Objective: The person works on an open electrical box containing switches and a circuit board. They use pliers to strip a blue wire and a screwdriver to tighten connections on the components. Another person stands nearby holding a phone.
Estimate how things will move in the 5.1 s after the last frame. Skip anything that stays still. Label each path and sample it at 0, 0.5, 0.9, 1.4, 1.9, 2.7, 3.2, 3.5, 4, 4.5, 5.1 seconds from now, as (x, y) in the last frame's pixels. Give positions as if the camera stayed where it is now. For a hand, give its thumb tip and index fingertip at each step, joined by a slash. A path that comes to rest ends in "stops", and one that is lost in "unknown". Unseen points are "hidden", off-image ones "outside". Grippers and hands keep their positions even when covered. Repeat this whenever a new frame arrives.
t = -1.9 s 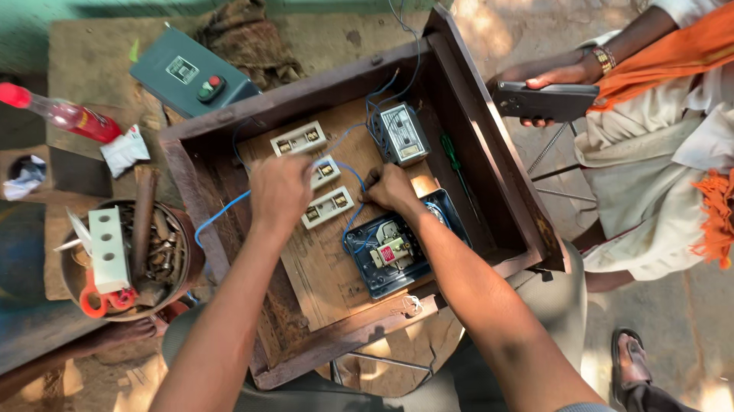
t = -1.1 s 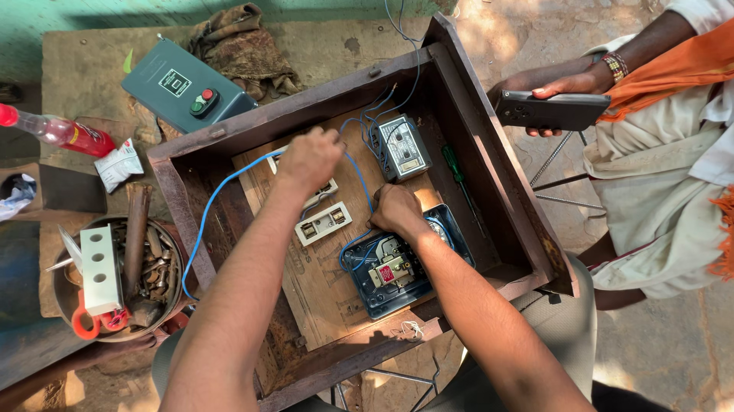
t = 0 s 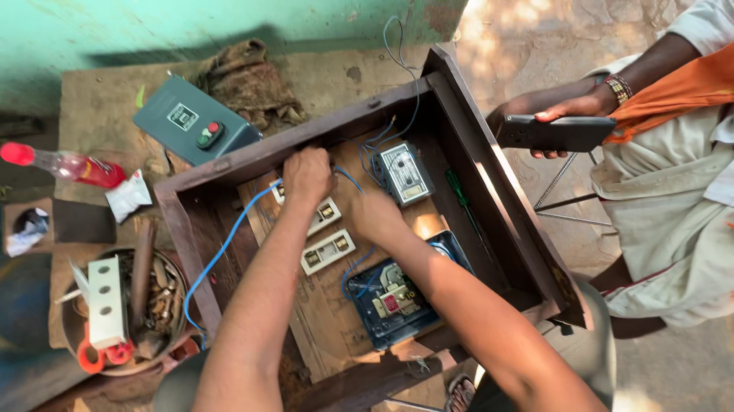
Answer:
red-handled pliers: hidden hidden hidden hidden (191, 255) (191, 255) (193, 248) (176, 248) (168, 298) (367, 332) (310, 303)
blue wire lead: (349, 180) (337, 179) (331, 165) (328, 166) (322, 245) (340, 246) (351, 237) (337, 244) (330, 251) (323, 257) (319, 224)
long blue wire with tangled coil: (216, 257) (208, 269) (211, 284) (213, 285) (190, 387) (146, 386) (164, 377) (144, 392) (180, 376) (161, 402) (163, 380)
left hand: (329, 170)/(324, 164) (331, 167)/(323, 164) (302, 182)/(301, 178) (297, 178)/(296, 175) (295, 298)/(294, 281) (338, 306)/(329, 296) (332, 290)/(334, 280) (329, 291)/(322, 279) (326, 286)/(332, 281) (296, 296)/(292, 286) (287, 274)/(284, 267)
right hand: (351, 206)/(355, 189) (337, 174)/(338, 166) (338, 167)/(340, 162) (337, 165)/(341, 159) (348, 241)/(345, 227) (223, 293)/(229, 273) (222, 293)/(224, 273) (207, 289)/(216, 264) (207, 258)/(191, 264) (403, 387)/(375, 342) (367, 352)/(325, 312)

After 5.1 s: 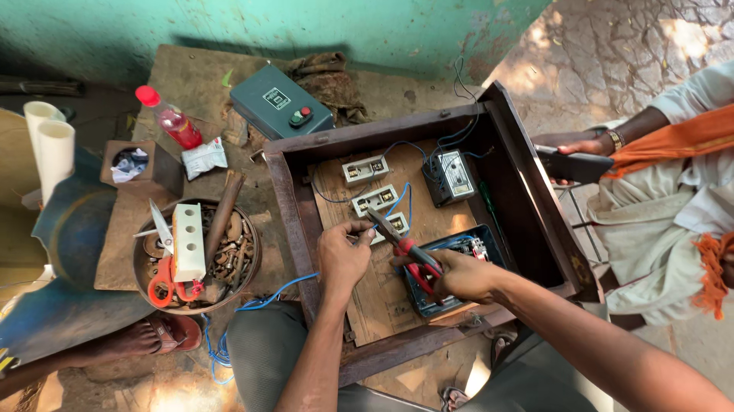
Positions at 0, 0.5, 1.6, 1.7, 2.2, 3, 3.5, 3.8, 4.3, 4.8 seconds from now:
red-handled pliers: (406, 247) (401, 249) (399, 245) (403, 246) (433, 249) (470, 258) (461, 252) (460, 254) (464, 256) (483, 258)
blue wire lead: (406, 193) (405, 194) (410, 190) (408, 191) (392, 190) (400, 194) (430, 219) (373, 237) (375, 250) (371, 238)
left hand: (371, 231)/(367, 227) (371, 231)/(366, 230) (373, 231)/(370, 232) (374, 232)/(372, 233) (408, 221)/(398, 190) (366, 204)/(368, 193) (430, 224)/(433, 222) (438, 234)/(439, 229) (446, 230)/(451, 234) (447, 233)/(421, 256)
right hand: (439, 298)/(398, 268) (431, 288)/(403, 267) (420, 280)/(417, 267) (424, 280)/(421, 268) (471, 301)/(429, 286) (489, 309)/(469, 297) (491, 306)/(459, 265) (485, 303)/(459, 267) (479, 295)/(465, 287) (481, 290)/(482, 269)

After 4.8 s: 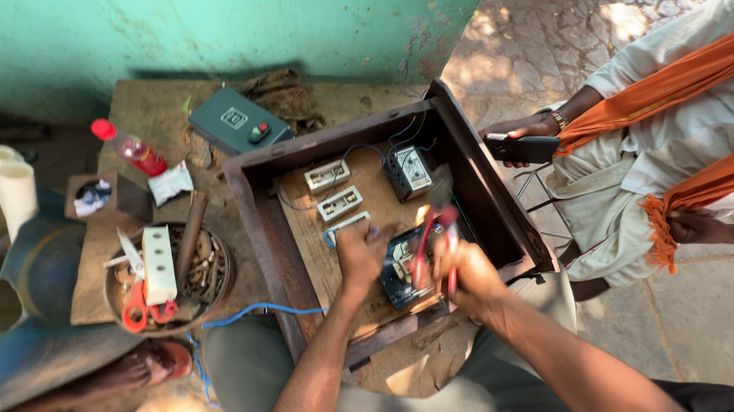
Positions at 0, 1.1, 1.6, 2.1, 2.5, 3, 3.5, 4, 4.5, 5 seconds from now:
red-handled pliers: (436, 243) (195, 257) stops
left hand: (400, 224)/(379, 249) (366, 225)/(360, 218) (386, 244)/(388, 237) (391, 247)/(395, 238) (389, 250)/(394, 241) (387, 249)/(392, 240) (394, 247)/(393, 239) (390, 249)/(396, 238) (401, 251)/(404, 243) (404, 253)/(407, 246)
right hand: (437, 272)/(436, 253) (274, 257)/(270, 245) (398, 238)/(402, 235) (401, 244)/(405, 255) (402, 245)/(404, 261) (406, 255)/(409, 251) (418, 247)/(421, 235) (424, 246)/(417, 232) (425, 249)/(420, 244) (421, 251)/(420, 244)

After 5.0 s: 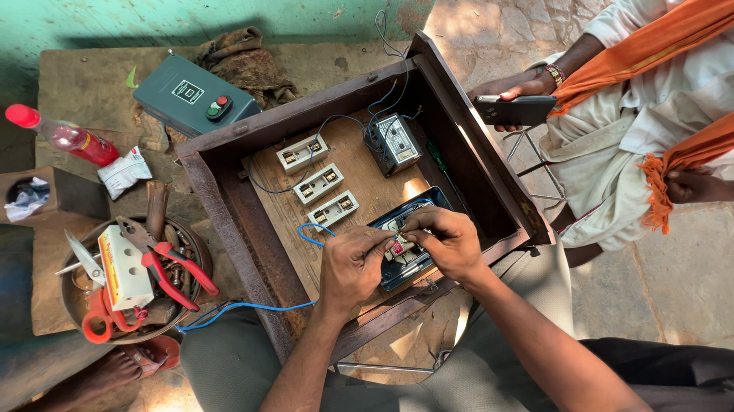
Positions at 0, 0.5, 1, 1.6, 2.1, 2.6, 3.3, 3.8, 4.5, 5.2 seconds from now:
blue wire lead: (303, 229) (310, 224) (363, 160) (356, 167) (376, 175) (395, 172) (324, 170) (302, 178) (308, 186) (320, 213)
thin gray-blue wire: (335, 117) (335, 117) (335, 117) (327, 119) (321, 116) (357, 110) (346, 127) (343, 128) (342, 132) (347, 150)
left hand: (390, 241)/(393, 233) (391, 223)/(393, 214) (319, 130)/(323, 116) (299, 146)/(293, 143) (268, 149)/(273, 125) (359, 118)/(353, 108) (298, 162)/(297, 148) (291, 164)/(294, 154) (286, 165)/(288, 153) (304, 165)/(309, 150)
right hand: (409, 236)/(408, 228) (395, 229)/(389, 207) (353, 156)/(352, 150) (361, 172)/(365, 170) (367, 151)/(365, 152) (410, 140)/(410, 140) (402, 146)/(407, 130) (400, 166)/(393, 158) (344, 162)/(356, 158) (377, 168)/(391, 170)

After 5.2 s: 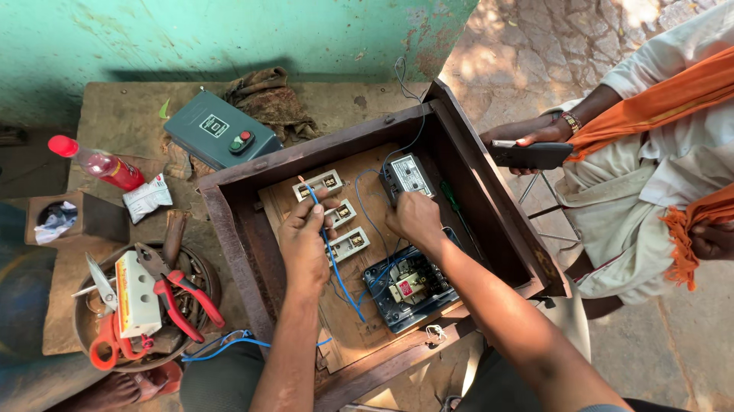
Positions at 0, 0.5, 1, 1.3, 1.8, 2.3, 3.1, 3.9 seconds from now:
blue wire lead: (330, 252) (358, 302) (397, 194) (403, 194) (346, 259) (340, 260) (337, 256) (338, 247)
thin gray-blue wire: (361, 189) (373, 194) (371, 168) (372, 167) (370, 165) (366, 170) (366, 169) (370, 165)
left hand: (318, 204)/(324, 189) (381, 194)/(380, 178) (413, 186)/(411, 174) (408, 192)/(408, 182) (417, 197)/(419, 187) (411, 206)/(420, 199) stops
right hand: (390, 206)/(403, 209) (394, 199)/(392, 194) (401, 201)/(398, 203) (417, 196)/(419, 179) (430, 194)/(432, 184) (428, 196)/(427, 207) (434, 221)/(426, 204) (439, 216)/(430, 196)

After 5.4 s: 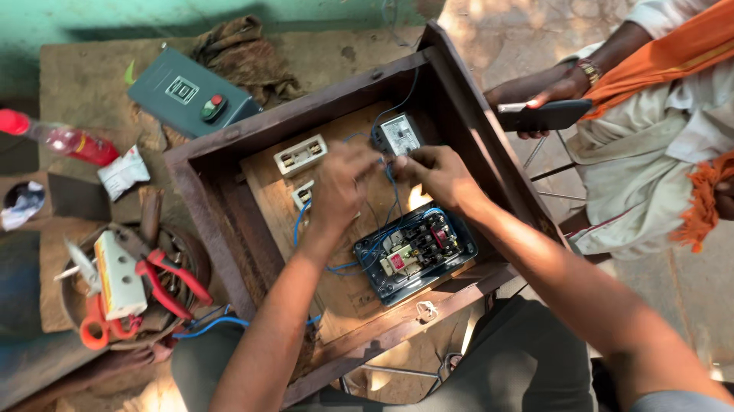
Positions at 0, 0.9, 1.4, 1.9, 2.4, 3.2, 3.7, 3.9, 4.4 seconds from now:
blue wire lead: (299, 224) (319, 312) (334, 295) (338, 292) (283, 256) (282, 244) (358, 176) (354, 189) (366, 188)
thin gray-blue wire: (358, 137) (348, 153) (346, 151) (339, 159) (411, 53) (394, 81) stops
left hand: (379, 166)/(379, 156) (322, 184)/(314, 178) (333, 185)/(328, 181) (361, 219)/(358, 211) (367, 220)/(365, 216) (331, 169)/(327, 159) (359, 136)/(357, 129) (339, 186)/(325, 176) (339, 230)/(346, 213)
right hand: (398, 165)/(399, 175) (383, 177)/(394, 169) (358, 220)/(372, 206) (372, 165)/(341, 151) (415, 4)/outside (354, 184)/(354, 176) (362, 153)/(355, 143) (358, 164)/(353, 154) (367, 136)/(361, 118)

